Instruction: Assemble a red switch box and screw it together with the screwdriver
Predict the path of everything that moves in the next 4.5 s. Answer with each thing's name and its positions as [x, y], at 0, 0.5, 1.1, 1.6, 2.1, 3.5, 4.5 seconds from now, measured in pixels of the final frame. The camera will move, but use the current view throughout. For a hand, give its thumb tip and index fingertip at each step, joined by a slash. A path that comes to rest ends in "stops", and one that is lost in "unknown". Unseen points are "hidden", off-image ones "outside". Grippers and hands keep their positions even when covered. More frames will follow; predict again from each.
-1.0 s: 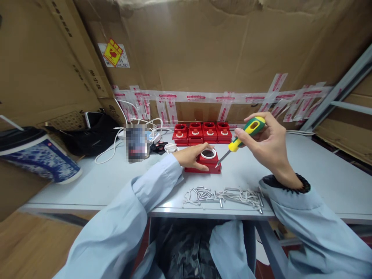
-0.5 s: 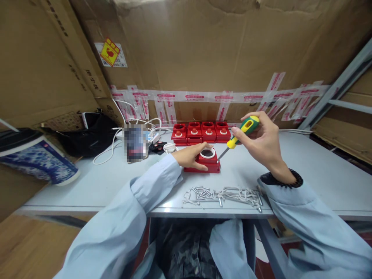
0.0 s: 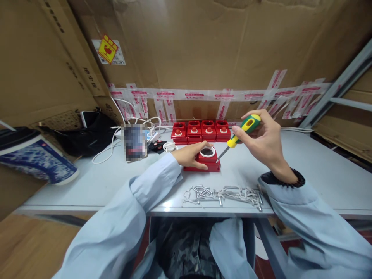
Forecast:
green and yellow screwdriver: [241, 134] [236, 137] [236, 136] [236, 136] [238, 136] [226, 136] [227, 136]
right hand: [233, 129]/[243, 121] [226, 134]/[237, 124] [226, 133]/[236, 123] [227, 132]/[237, 123] [229, 131]/[239, 122] [224, 136]/[220, 116] [218, 137]/[223, 116]

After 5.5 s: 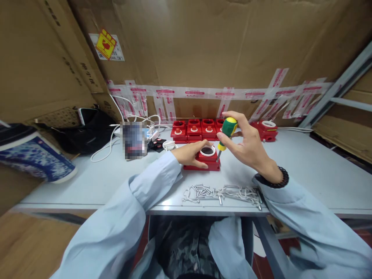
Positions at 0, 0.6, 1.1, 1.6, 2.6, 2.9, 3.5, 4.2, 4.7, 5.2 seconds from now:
green and yellow screwdriver: [226, 136] [228, 135] [229, 134] [225, 139] [228, 135] [227, 135] [227, 135] [240, 125] [235, 130] [230, 135]
left hand: [208, 169]/[214, 146] [208, 169]/[215, 147] [208, 168]/[214, 148] [208, 168]/[214, 147] [208, 169]/[215, 147] [208, 169]/[215, 147] [208, 168]/[214, 147] [195, 159]/[207, 141] [199, 156]/[214, 141] [205, 154]/[211, 143]
right hand: [218, 136]/[221, 116] [223, 138]/[223, 116] [225, 138]/[224, 117] [224, 144]/[217, 122] [216, 137]/[224, 117] [228, 144]/[223, 118] [220, 142]/[225, 118] [232, 130]/[244, 105] [228, 135]/[238, 109] [224, 142]/[231, 117]

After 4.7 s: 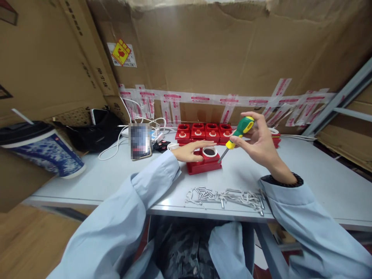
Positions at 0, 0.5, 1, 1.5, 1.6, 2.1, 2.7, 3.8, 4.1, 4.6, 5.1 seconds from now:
green and yellow screwdriver: [238, 135] [233, 140] [219, 156] [226, 149] [229, 146] [226, 148] [238, 135] [232, 139] [231, 140] [221, 141] [217, 141]
small silver screw: hidden hidden hidden [212, 186] [211, 183] [210, 185] [213, 164] [211, 164] [211, 165] hidden hidden
left hand: [202, 159]/[217, 145] [207, 157]/[214, 147] [205, 154]/[201, 146] [205, 155]/[208, 144] [205, 154]/[208, 145] [205, 154]/[209, 146] [205, 154]/[208, 146] [205, 155]/[209, 146] [205, 155]/[209, 146] [209, 145]/[213, 136] [223, 141]/[222, 129]
right hand: [231, 140]/[241, 115] [226, 146]/[234, 122] [213, 162]/[215, 143] [220, 156]/[226, 133] [222, 153]/[230, 129] [220, 153]/[226, 131] [231, 136]/[242, 119] [224, 141]/[235, 123] [220, 142]/[231, 122] [214, 145]/[218, 122] [214, 149]/[215, 120]

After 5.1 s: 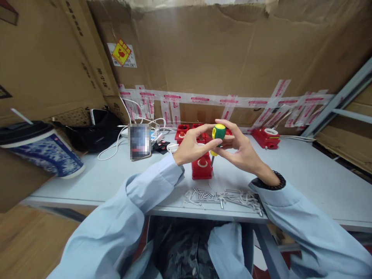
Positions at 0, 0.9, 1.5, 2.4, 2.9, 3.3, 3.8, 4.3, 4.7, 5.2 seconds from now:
left hand: [223, 142]/[221, 129] [222, 135]/[223, 127] [226, 138]/[225, 124] [231, 141]/[225, 126] [227, 140]/[223, 124] [230, 140]/[227, 126] [228, 141]/[223, 130] [200, 172]/[210, 148] [202, 172]/[208, 148] [206, 171]/[210, 146]
right hand: [214, 150]/[214, 121] [212, 150]/[212, 144] [209, 150]/[212, 144] [204, 151]/[211, 150] [207, 152]/[215, 143] [215, 149]/[215, 146] [214, 149]/[213, 141] [209, 154]/[206, 144] [205, 146]/[216, 141] [219, 146]/[217, 117]

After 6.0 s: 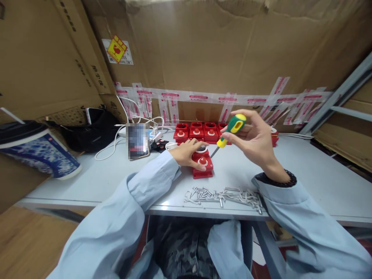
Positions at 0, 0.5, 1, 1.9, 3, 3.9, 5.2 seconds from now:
green and yellow screwdriver: [228, 134] [210, 156] [224, 141] [219, 141] [208, 144] [203, 143] [203, 144]
small silver screw: hidden [203, 187] [203, 174] [198, 169] hidden hidden hidden
left hand: [205, 170]/[209, 146] [204, 171]/[208, 147] [196, 179]/[210, 143] [199, 183]/[210, 146] [207, 167]/[210, 137] [213, 142]/[209, 133] [215, 144]/[214, 126]
right hand: [223, 139]/[231, 116] [205, 160]/[206, 141] [219, 144]/[226, 124] [214, 143]/[222, 124] [207, 145]/[206, 121] [199, 154]/[200, 121] [195, 158]/[199, 145]

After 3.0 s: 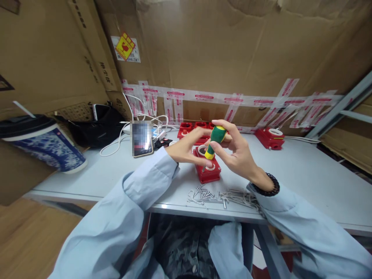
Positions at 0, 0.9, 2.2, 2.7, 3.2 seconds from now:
left hand: [211, 168]/[215, 137] [219, 142]/[215, 133] [221, 144]/[221, 126] [220, 143]/[212, 126] [221, 141]/[215, 129]
right hand: [212, 145]/[212, 121] [204, 154]/[207, 120] [200, 158]/[204, 145] [198, 154]/[205, 143] [199, 157]/[205, 146]

